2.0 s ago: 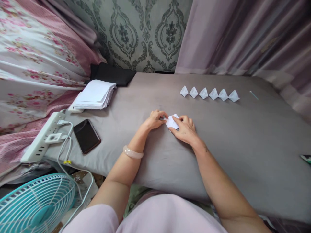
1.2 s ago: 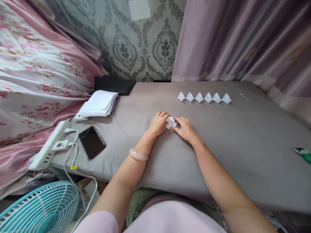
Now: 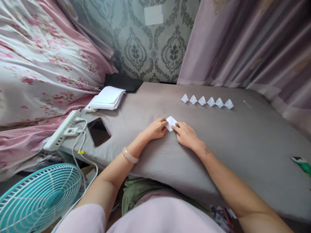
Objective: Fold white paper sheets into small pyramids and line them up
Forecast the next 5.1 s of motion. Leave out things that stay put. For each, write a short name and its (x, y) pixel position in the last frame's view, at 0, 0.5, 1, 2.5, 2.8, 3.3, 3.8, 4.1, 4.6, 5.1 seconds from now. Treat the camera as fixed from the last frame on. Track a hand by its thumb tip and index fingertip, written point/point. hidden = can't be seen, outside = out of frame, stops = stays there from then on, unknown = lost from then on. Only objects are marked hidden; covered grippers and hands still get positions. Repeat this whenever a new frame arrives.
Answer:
left hand: (166, 129)/(170, 125) (168, 129)/(168, 124) (169, 129)/(168, 123) (163, 121)/(162, 123) (162, 122)/(168, 120) (162, 121)/(167, 118) (165, 122)/(166, 122) (167, 117)/(166, 114) (167, 115)/(168, 117) (167, 116)/(165, 122)
right hand: (178, 131)/(171, 128) (173, 130)/(172, 125) (172, 128)/(172, 125) (177, 121)/(179, 124) (176, 121)/(179, 124) (177, 123)/(178, 124) (177, 123)/(178, 124) (177, 118)/(177, 118) (173, 121)/(172, 121) (171, 123)/(170, 125)

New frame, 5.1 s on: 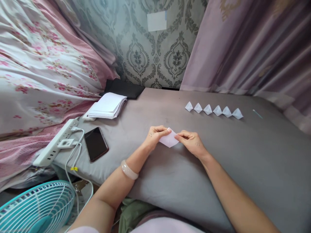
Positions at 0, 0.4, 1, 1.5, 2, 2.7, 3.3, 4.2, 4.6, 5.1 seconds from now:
folded white paper: (170, 138) (172, 136) (175, 133) (174, 132) (172, 136) (172, 138) (173, 140) (175, 141) (169, 131) (171, 131)
left hand: (172, 130)/(169, 135) (174, 131)/(172, 129) (169, 127)/(168, 129) (169, 127)/(168, 129) (172, 129)/(172, 129) (174, 133)/(175, 132) (173, 134)/(177, 133) (176, 136)/(177, 136) (162, 123)/(161, 125) (165, 124)/(163, 125)
right hand: (175, 137)/(174, 139) (175, 133)/(173, 134) (179, 130)/(177, 130) (178, 131)/(177, 130) (176, 133)/(177, 130) (175, 133)/(175, 133) (176, 133)/(174, 134) (179, 133)/(175, 136) (187, 125)/(180, 127) (178, 130)/(176, 132)

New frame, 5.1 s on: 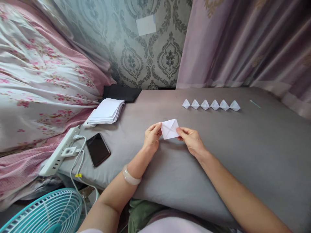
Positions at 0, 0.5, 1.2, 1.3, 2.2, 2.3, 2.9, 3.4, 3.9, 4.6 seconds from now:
folded white paper: (170, 129) (168, 129) (171, 140) (170, 139) (171, 127) (172, 127) (174, 131) (171, 131) stops
left hand: (163, 123)/(161, 125) (160, 123)/(159, 126) (169, 129)/(167, 134) (168, 127)/(168, 131) (172, 130)/(171, 130) (172, 131)/(171, 131) (171, 133)/(171, 135) (166, 133)/(165, 135) stops
right hand: (176, 128)/(175, 130) (174, 130)/(173, 132) (175, 135)/(173, 137) (175, 134)/(174, 136) (173, 134)/(174, 128) (175, 132)/(177, 123) (180, 133)/(176, 135) (178, 131)/(178, 134) stops

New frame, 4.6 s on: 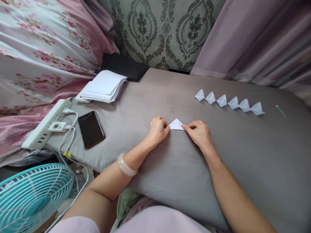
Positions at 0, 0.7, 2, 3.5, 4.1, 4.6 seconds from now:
folded white paper: (176, 126) (178, 125) (179, 126) (178, 126) (188, 122) (186, 127)
left hand: (168, 127)/(168, 129) (168, 127)/(167, 129) (168, 128)/(179, 126) (179, 123)/(176, 123) (186, 125)/(181, 120) (182, 125)/(186, 125)
right hand: (183, 126)/(186, 130) (188, 128)/(188, 131) (187, 128)/(188, 127) (183, 132)/(178, 128) (189, 125)/(184, 127) (192, 128)/(190, 124)

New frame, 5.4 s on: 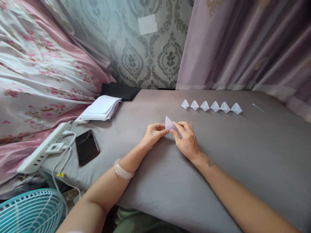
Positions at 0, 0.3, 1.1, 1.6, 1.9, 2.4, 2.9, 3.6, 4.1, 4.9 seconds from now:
folded white paper: (170, 124) (167, 125) (174, 130) (170, 130) (171, 126) (172, 127) (168, 127) (173, 132) (175, 134) (170, 135)
left hand: (171, 131)/(169, 129) (168, 129)/(167, 128) (170, 127)/(170, 132) (170, 130)/(167, 130) (170, 129)/(166, 127) (171, 129)/(169, 122) (167, 123)/(164, 125) (174, 134)/(171, 136) (175, 133)/(171, 136) (167, 133)/(167, 133)
right hand: (173, 131)/(171, 121) (171, 132)/(167, 126) (177, 129)/(171, 129) (175, 131)/(173, 131) (174, 128)/(178, 128) (175, 127)/(173, 125) (172, 127)/(169, 128) (176, 123)/(174, 131) (174, 127)/(173, 132) (175, 133)/(173, 132)

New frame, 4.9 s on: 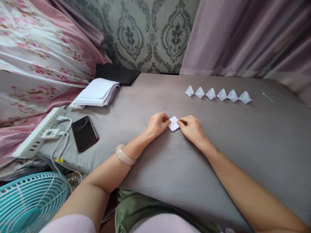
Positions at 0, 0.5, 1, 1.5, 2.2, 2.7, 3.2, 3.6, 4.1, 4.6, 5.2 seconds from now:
left hand: (170, 122)/(170, 122) (169, 128)/(172, 127) (171, 123)/(169, 127) (170, 121)/(168, 124) (171, 121)/(167, 123) (171, 121)/(167, 123) (171, 121)/(167, 123) (172, 121)/(167, 123) (172, 122)/(167, 123) (167, 117)/(165, 123) (167, 122)/(165, 124)
right hand: (178, 122)/(176, 121) (182, 130)/(174, 127) (179, 125)/(177, 127) (179, 123)/(179, 127) (178, 122)/(181, 127) (182, 119)/(181, 126) (180, 123)/(183, 128) (180, 123)/(183, 127) (182, 124)/(174, 122) (177, 127)/(171, 124) (175, 128)/(171, 124)

